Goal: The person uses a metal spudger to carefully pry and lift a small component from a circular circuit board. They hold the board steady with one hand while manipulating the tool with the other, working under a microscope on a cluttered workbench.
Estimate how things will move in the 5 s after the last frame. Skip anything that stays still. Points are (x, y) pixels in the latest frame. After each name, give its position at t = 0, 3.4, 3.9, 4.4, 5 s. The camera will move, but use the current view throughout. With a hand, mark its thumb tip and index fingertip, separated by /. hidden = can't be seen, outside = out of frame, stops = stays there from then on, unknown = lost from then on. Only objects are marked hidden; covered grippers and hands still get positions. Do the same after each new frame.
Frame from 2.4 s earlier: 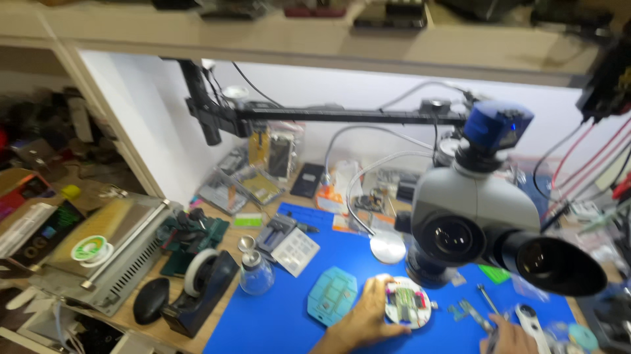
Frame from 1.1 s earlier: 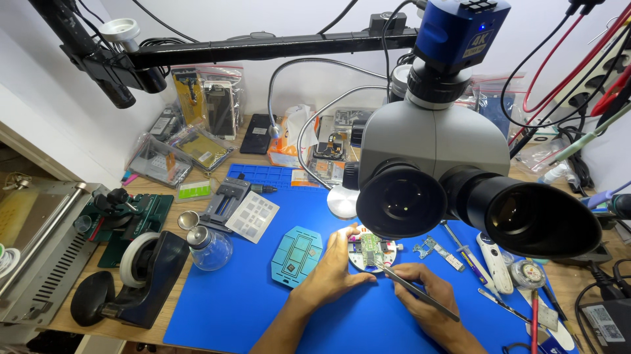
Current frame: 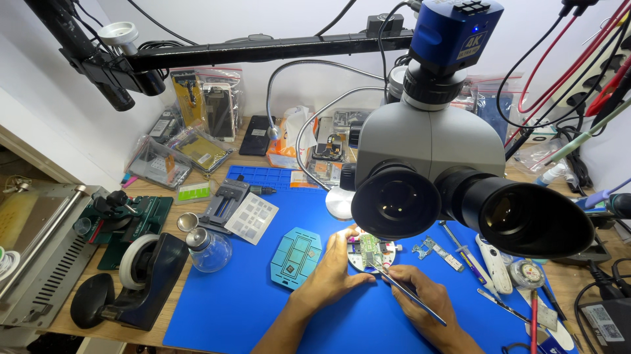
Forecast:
thin metal spudger: (412, 296) hidden hidden (403, 262) (421, 287)
left hand: (375, 281)/(359, 231) (373, 266)/(355, 227) (373, 266)/(355, 228) (375, 268)/(359, 223) (378, 268)/(363, 228)

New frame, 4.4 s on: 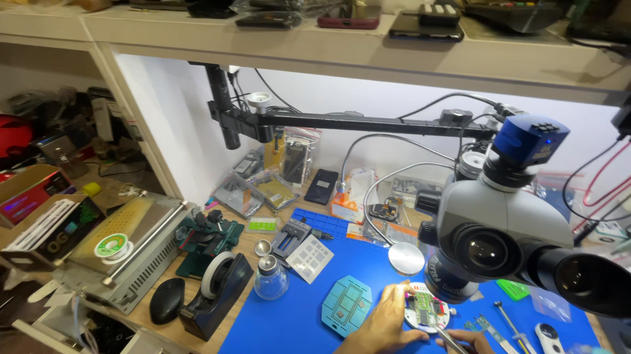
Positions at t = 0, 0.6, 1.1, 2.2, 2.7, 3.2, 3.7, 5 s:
thin metal spudger: (453, 343) outside outside stops
right hand: (446, 343)/(447, 335) outside/(450, 339) outside/(446, 340) stops

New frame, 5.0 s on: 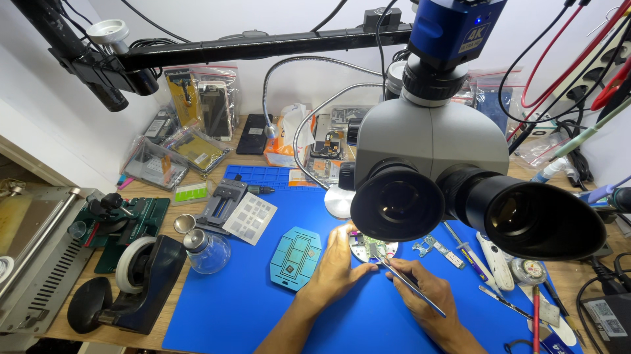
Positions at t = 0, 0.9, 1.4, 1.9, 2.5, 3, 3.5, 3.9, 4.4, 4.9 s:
thin metal spudger: (413, 288) (413, 288) (431, 287) (427, 291) (424, 293) (408, 269) (402, 255) (401, 256) (402, 258) (403, 261)
left hand: (377, 270)/(361, 229) (376, 270)/(360, 229) (381, 270)/(358, 224) (377, 269)/(358, 215) (374, 270)/(366, 224) (372, 267)/(358, 223) stops
right hand: (390, 281)/(390, 262) (389, 281)/(390, 263) (409, 268)/(409, 253) (404, 274)/(403, 255) (399, 278)/(398, 263) (399, 267)/(394, 253) (398, 265)/(394, 247) (397, 269)/(394, 248) (396, 274)/(396, 251) (400, 273)/(397, 251)

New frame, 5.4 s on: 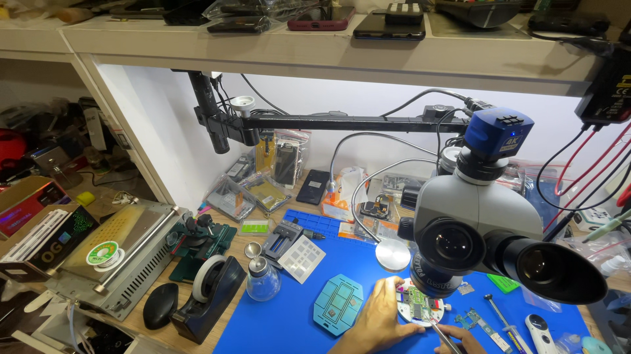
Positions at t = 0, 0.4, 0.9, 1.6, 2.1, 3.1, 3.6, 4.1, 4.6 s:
thin metal spudger: (446, 338) (445, 338) (447, 339) outside outside (452, 335) stops
right hand: (439, 352)/(437, 324) (438, 349)/(435, 323) (443, 349)/(441, 322) (442, 349)/(439, 324) (442, 349)/(439, 326) (450, 341)/(445, 320) (435, 344)/(439, 318) (435, 349)/(443, 321) (445, 342)/(441, 321)

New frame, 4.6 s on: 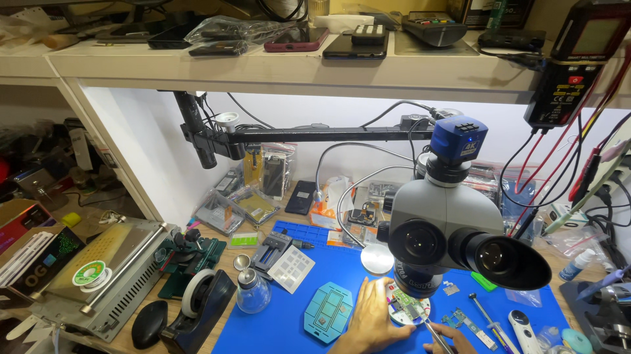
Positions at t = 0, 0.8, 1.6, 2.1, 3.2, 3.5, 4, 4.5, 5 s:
thin metal spudger: (439, 338) (437, 338) (437, 340) (436, 340) (437, 340) (437, 341) outside stops
left hand: (412, 328)/(392, 283) (416, 329)/(392, 285) (419, 332)/(389, 279) (409, 336)/(391, 289) (413, 337)/(391, 285) stops
right hand: (434, 345)/(430, 325) (425, 350)/(429, 324) (430, 351)/(430, 326) (422, 349)/(424, 324) (425, 352)/(428, 325) (424, 353)/(428, 326) (434, 351)/(431, 328) stops

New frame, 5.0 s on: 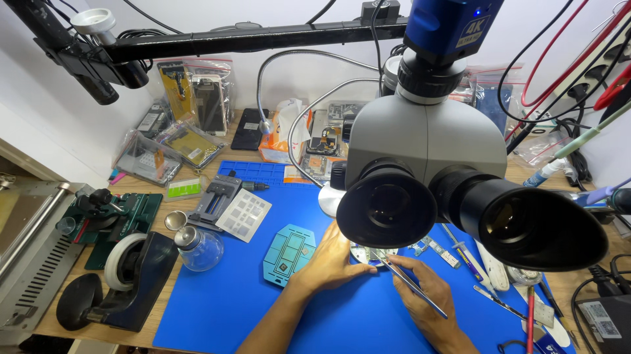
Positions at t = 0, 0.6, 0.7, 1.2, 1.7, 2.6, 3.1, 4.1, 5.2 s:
thin metal spudger: (414, 288) (414, 288) (414, 288) (413, 286) (412, 286) (395, 266) stops
left hand: (377, 273)/(364, 214) (378, 273)/(363, 212) (378, 273)/(364, 214) (379, 273)/(361, 211) (378, 273)/(360, 210) (375, 274)/(361, 224) stops

